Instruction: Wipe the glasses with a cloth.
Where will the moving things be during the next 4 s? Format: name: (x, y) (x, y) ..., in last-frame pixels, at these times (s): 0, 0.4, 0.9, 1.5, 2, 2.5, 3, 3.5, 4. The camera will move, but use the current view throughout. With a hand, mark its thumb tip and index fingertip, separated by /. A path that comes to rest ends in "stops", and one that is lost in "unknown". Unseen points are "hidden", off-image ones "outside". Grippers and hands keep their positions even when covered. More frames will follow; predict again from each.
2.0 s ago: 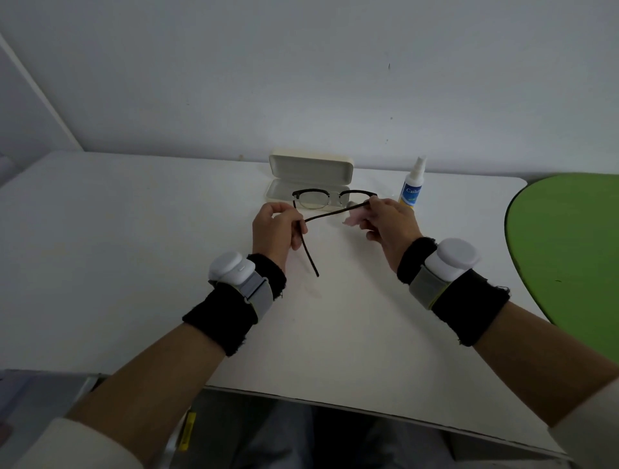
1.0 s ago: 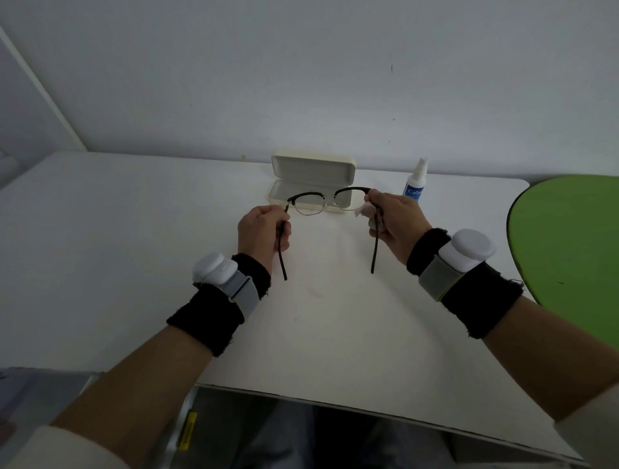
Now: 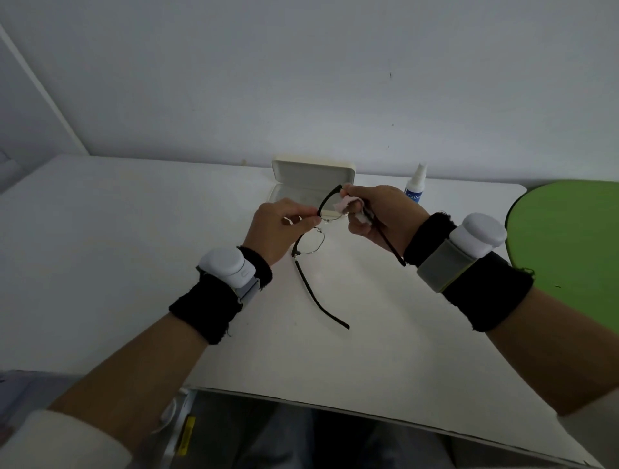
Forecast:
black half-rim glasses: (321, 221) (320, 221) (312, 220) (323, 231) (324, 233) (330, 235) (328, 234) (332, 239) (329, 243)
pink cleaning cloth: (350, 205) (348, 203) (352, 201) (341, 216) (341, 211) (339, 209) (337, 211) (343, 213) (340, 219)
left hand: (317, 219)/(319, 213) (312, 219)/(314, 215) (304, 220)/(306, 217) (317, 233)/(319, 230) (320, 234)/(321, 232) (325, 237)/(327, 234) (324, 236)/(326, 233) (326, 240)/(329, 238) (324, 244)/(327, 242)
right hand: (343, 188)/(342, 196) (342, 182)/(336, 197) (351, 191)/(363, 178) (349, 214)/(346, 201) (349, 217)/(338, 192) (338, 198)/(339, 182) (333, 217)/(343, 205) (335, 200)/(349, 213) (329, 228)/(343, 221)

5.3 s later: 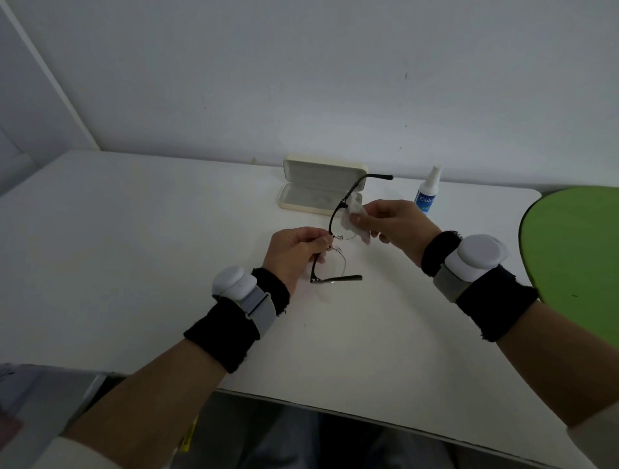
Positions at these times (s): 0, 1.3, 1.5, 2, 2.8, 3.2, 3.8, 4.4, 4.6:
black half-rim glasses: (336, 242) (328, 237) (328, 234) (317, 217) (325, 220) (327, 222) (322, 218) (330, 224) (329, 225)
pink cleaning cloth: (356, 218) (360, 210) (361, 217) (345, 231) (338, 244) (338, 246) (344, 244) (342, 247) (340, 252)
left hand: (330, 240)/(332, 238) (321, 238)/(323, 235) (321, 234)/(322, 231) (312, 219)/(314, 215) (322, 223)/(323, 220) (322, 225)/(322, 221) (317, 222)/(319, 220) (325, 228)/(326, 225) (324, 228)/(326, 224)
right hand: (352, 219)/(354, 221) (364, 199)/(358, 213) (364, 207)/(357, 216) (355, 221)/(345, 228) (324, 230)/(338, 246) (320, 249)/(338, 246) (335, 238)/(340, 248) (324, 236)/(350, 248) (321, 250)/(345, 251)

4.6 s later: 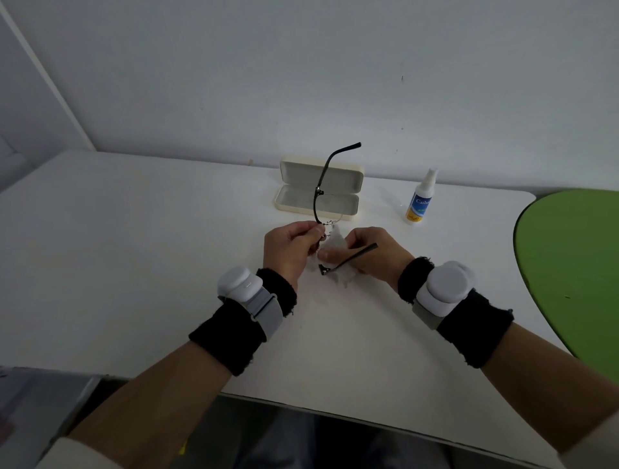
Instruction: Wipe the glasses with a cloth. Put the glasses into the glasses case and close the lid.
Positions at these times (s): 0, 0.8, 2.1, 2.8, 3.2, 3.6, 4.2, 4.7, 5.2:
black half-rim glasses: (325, 226) (312, 222) (306, 222) (310, 212) (316, 217) (321, 221) (326, 225) (322, 222) (320, 216)
pink cleaning cloth: (337, 253) (346, 256) (365, 236) (365, 249) stops
left hand: (321, 229)/(322, 226) (307, 225)/(309, 222) (302, 224)/(302, 221) (304, 213)/(305, 218) (272, 200)/(270, 191) (276, 207)/(278, 195) (286, 220)/(295, 209) (282, 212)/(285, 205) (270, 198)/(276, 194)
right hand: (317, 252)/(341, 252) (343, 249)/(345, 257) (329, 253)/(326, 251) (355, 216)/(349, 222) (367, 210)/(361, 213) (369, 202)/(359, 196) (369, 209)/(358, 195) (362, 219)/(353, 215) (361, 216)/(354, 216)

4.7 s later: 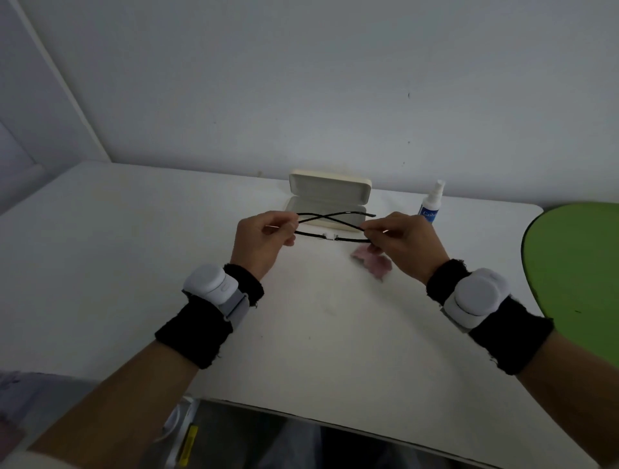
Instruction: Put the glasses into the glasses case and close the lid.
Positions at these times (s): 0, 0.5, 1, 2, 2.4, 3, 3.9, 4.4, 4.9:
black half-rim glasses: (331, 234) (330, 228) (326, 231) (327, 230) (325, 226) (323, 215) (324, 199) (324, 204) (326, 207)
left hand: (292, 223)/(295, 217) (281, 210)/(287, 206) (282, 216)/(284, 211) (283, 217)/(287, 216) (281, 214)/(285, 217) (280, 202)/(283, 203) (291, 188)/(289, 185) (296, 191)/(296, 188) (292, 194)/(296, 190)
right hand: (370, 231)/(362, 227) (370, 228)/(363, 229) (364, 231)/(355, 232) (367, 225)/(362, 227) (367, 223)/(361, 225) (367, 214)/(360, 213) (360, 198)/(359, 199) (361, 204)/(358, 208) (362, 205)/(360, 205)

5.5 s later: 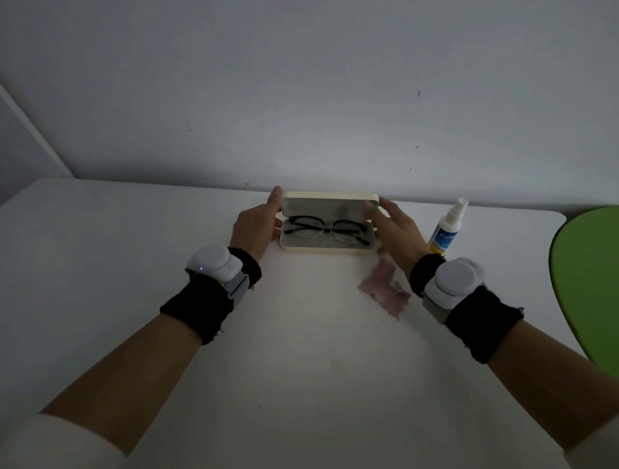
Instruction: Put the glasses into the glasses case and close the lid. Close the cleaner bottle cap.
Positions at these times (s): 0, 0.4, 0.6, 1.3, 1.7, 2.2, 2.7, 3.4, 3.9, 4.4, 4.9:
cream glasses case: (329, 222) (328, 226) (329, 226) (328, 235) (328, 237) (329, 229) (329, 214) (328, 207) (333, 210) stops
left hand: (276, 185)/(286, 212) (286, 188)/(287, 219) (290, 188)/(289, 214) (286, 214)/(288, 222) (298, 230)/(298, 228) (294, 244)/(291, 217) (295, 225)/(290, 202) (297, 218)/(287, 191) (333, 227)/(321, 198) (400, 252)/(388, 222) (413, 246)/(408, 222)
right hand: (366, 200)/(368, 194) (372, 188)/(367, 204) (371, 191)/(364, 205) (368, 216)/(370, 213) (359, 239)/(372, 218) (362, 245)/(371, 222) (362, 225)/(370, 208) (360, 223)/(368, 205) (373, 235)/(382, 218) (439, 258)/(444, 253) (446, 247)/(464, 223)

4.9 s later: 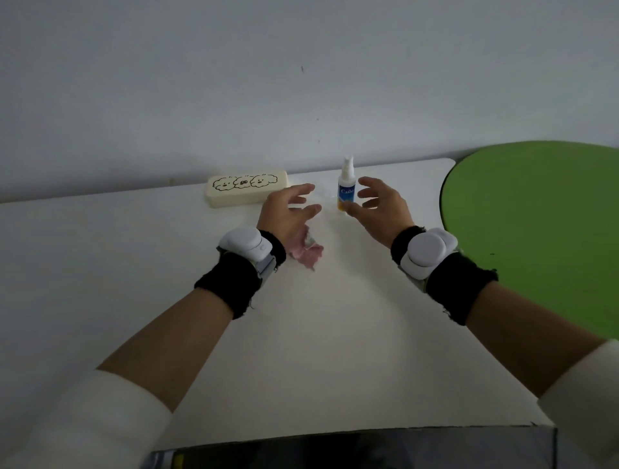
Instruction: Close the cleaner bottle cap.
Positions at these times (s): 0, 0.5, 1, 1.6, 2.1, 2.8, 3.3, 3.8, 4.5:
white spray bottle with blue label: (346, 188) (347, 185) (350, 182) (349, 189) (346, 190) (345, 188) (340, 192) (336, 190) (324, 179)
small clear bottle cap: hidden hidden (327, 187) (323, 165) (324, 161) (327, 162) (325, 166) (326, 162) (317, 151)
left hand: (317, 204)/(313, 185) (329, 193)/(323, 174) (332, 191)/(332, 181) (319, 159)/(311, 159) (323, 159)/(316, 158) (324, 165)/(322, 158) (321, 179)/(320, 162) (321, 177)/(316, 156) (318, 181)/(314, 167)
right hand: (344, 200)/(359, 178) (339, 194)/(343, 179) (343, 192)/(346, 182) (341, 196)/(352, 184) (341, 199)/(347, 185) (340, 196)/(345, 180) (336, 202)/(340, 188) (332, 198)/(336, 185) (325, 192)/(325, 181)

